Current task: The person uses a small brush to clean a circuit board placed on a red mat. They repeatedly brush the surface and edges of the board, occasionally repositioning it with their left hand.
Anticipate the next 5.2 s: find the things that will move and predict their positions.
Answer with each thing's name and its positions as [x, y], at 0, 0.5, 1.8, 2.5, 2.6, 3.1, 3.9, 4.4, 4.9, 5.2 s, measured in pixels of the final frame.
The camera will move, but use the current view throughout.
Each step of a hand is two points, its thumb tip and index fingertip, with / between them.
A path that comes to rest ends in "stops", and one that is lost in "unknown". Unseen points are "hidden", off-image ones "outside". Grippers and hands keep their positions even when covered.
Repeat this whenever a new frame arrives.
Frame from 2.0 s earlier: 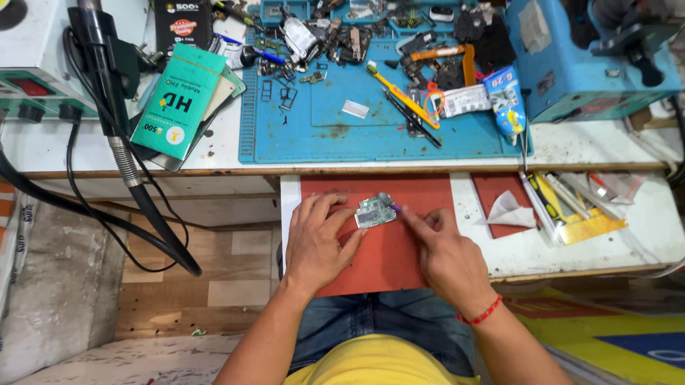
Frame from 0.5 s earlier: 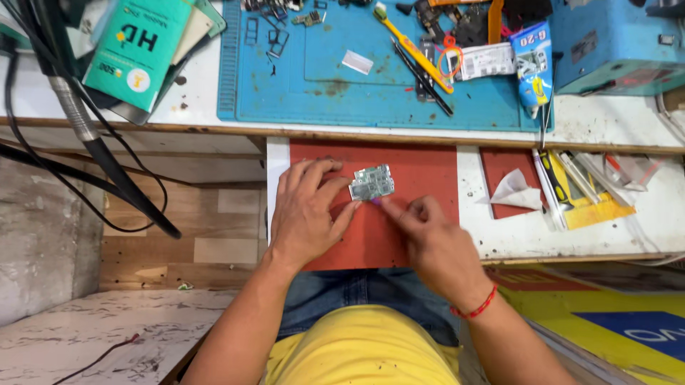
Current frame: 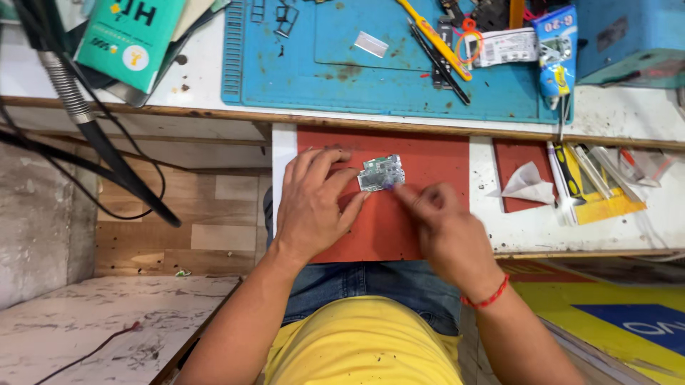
purple toothbrush: [393, 186] [401, 181] [394, 183] [383, 188] [392, 198] [385, 191] [363, 187] [349, 186] [364, 193] [359, 198]
left hand: [362, 198]/[355, 171] [361, 199]/[355, 172] [364, 197]/[353, 174] [364, 199]/[353, 170] [364, 201]/[352, 171] [365, 197]/[352, 171] [368, 199]/[365, 175] [344, 194]/[358, 185] [345, 212]/[356, 186] [347, 218]/[357, 195]
right hand: [425, 212]/[403, 181] [429, 220]/[406, 183] [429, 218]/[400, 182] [419, 222]/[389, 186] [420, 220]/[392, 185] [423, 220]/[393, 186] [379, 212]/[388, 179] [376, 162]/[371, 157] [392, 193]/[387, 156] [391, 189]/[383, 159]

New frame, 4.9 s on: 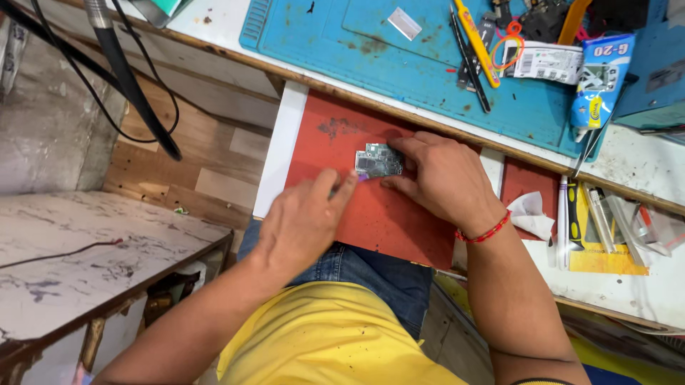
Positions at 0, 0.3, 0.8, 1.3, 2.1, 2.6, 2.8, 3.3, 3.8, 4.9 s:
purple toothbrush: [358, 176] [350, 180] [355, 180] [354, 172] [352, 185] [352, 186] [350, 188] [341, 184] [338, 172] [331, 174]
left hand: [334, 191]/[351, 166] [333, 196]/[349, 175] [331, 195]/[348, 173] [327, 184]/[343, 166] [331, 198]/[343, 181] [319, 200]/[343, 176] [312, 207]/[335, 186] [314, 200]/[328, 185] [320, 195]/[330, 186] [317, 202]/[331, 185]
right hand: [386, 184]/[392, 145] [387, 180]/[387, 147] [384, 181]/[387, 150] [382, 178]/[384, 139] [374, 181]/[368, 156] [383, 175]/[390, 139] [387, 176]/[393, 140] [385, 180]/[388, 142] stops

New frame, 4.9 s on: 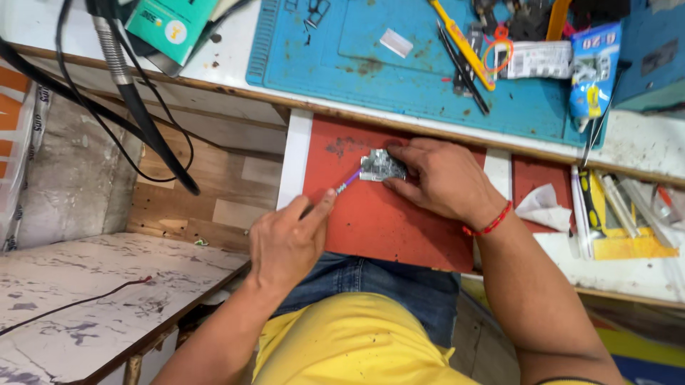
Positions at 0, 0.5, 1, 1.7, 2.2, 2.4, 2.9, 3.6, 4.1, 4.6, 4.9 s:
purple toothbrush: [340, 188] [344, 183] [353, 190] [361, 192] [355, 196] [356, 202] [347, 191] [352, 186] [338, 187] [339, 178] [347, 187]

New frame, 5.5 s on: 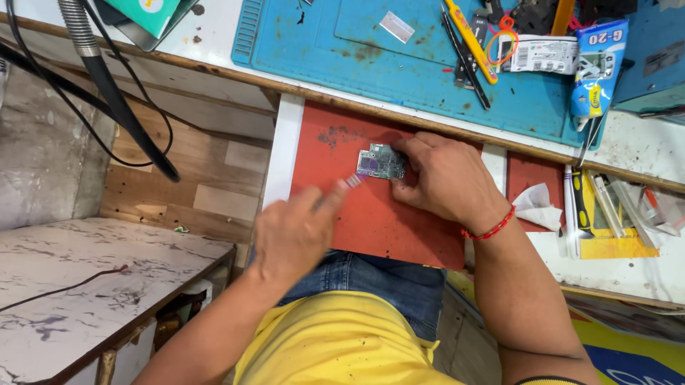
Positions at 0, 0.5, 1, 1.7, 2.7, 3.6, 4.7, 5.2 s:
purple toothbrush: [352, 182] [337, 181] [344, 189] [351, 176] [352, 203] [364, 207] [422, 152] [407, 161]
left hand: [328, 208]/[344, 187] [318, 213]/[335, 196] [320, 218]/[339, 196] [339, 211]/[350, 192] [321, 223]/[337, 205] [352, 234]/[370, 228] [377, 188]/[368, 160] [375, 189]/[365, 164]
right hand: [400, 181]/[398, 151] [399, 180]/[397, 150] [397, 182]/[395, 150] [403, 184]/[401, 152] [394, 183]/[390, 149] [372, 218]/[358, 211] [439, 212]/[417, 169] [424, 221]/[401, 180]

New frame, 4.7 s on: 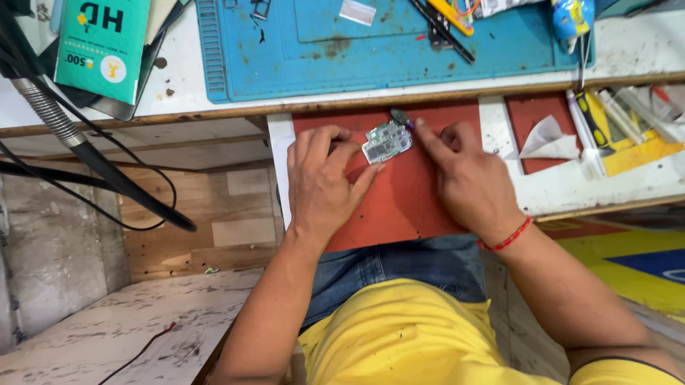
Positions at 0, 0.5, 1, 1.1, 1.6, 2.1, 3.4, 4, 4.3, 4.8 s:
purple toothbrush: [411, 125] [400, 139] [390, 160] [395, 145] [379, 136] [385, 174] [376, 170] [382, 152] [378, 158] [382, 167]
small green circuit board: [386, 142] [378, 148] [380, 143] [380, 140] [379, 142] [381, 154] [380, 152] [382, 144] [379, 145] [373, 161]
left hand: [379, 173]/[362, 150] [377, 175]/[360, 154] [369, 173]/[353, 152] [369, 169]/[353, 150] [370, 171]/[350, 139] [373, 173]/[350, 135] [370, 175]/[348, 140] [368, 173]/[354, 149] [369, 174]/[353, 156] [369, 188]/[341, 152]
right hand: [444, 178]/[412, 143] [433, 191]/[399, 158] [425, 181]/[392, 147] [429, 173]/[403, 139] [412, 177]/[391, 145] [408, 189]/[383, 153] [408, 193]/[380, 165] [420, 179]/[393, 148] [422, 184]/[389, 157] [418, 189]/[389, 157]

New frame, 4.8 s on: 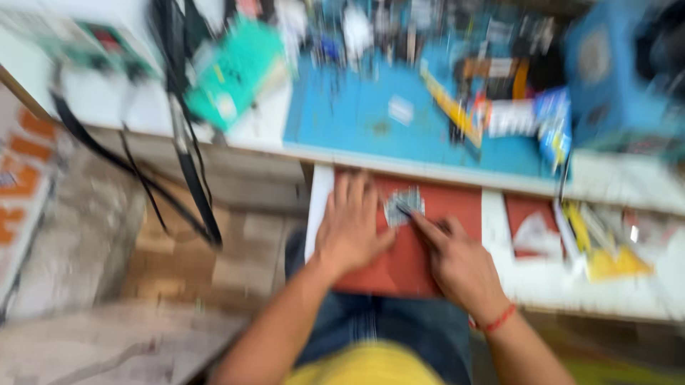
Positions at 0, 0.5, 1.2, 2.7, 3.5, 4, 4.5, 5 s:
purple toothbrush: [410, 214] [426, 199] [428, 199] [416, 223] [417, 211] [416, 223] [417, 225] [434, 206]
small green circuit board: [404, 206] [407, 204] [409, 203] [419, 209] stops
left hand: [396, 229]/[379, 193] [397, 230]/[383, 205] [400, 230]/[386, 206] [403, 229]/[392, 206] [402, 225]/[389, 209] [402, 224]/[389, 206] [403, 224]/[387, 205] [401, 231]/[384, 209]
right hand: [437, 239]/[417, 207] [445, 242]/[423, 205] [445, 252]/[425, 215] [453, 257]/[430, 220] [444, 250]/[424, 217] [442, 249]/[419, 213] [442, 248]/[419, 214] [455, 247]/[433, 213]

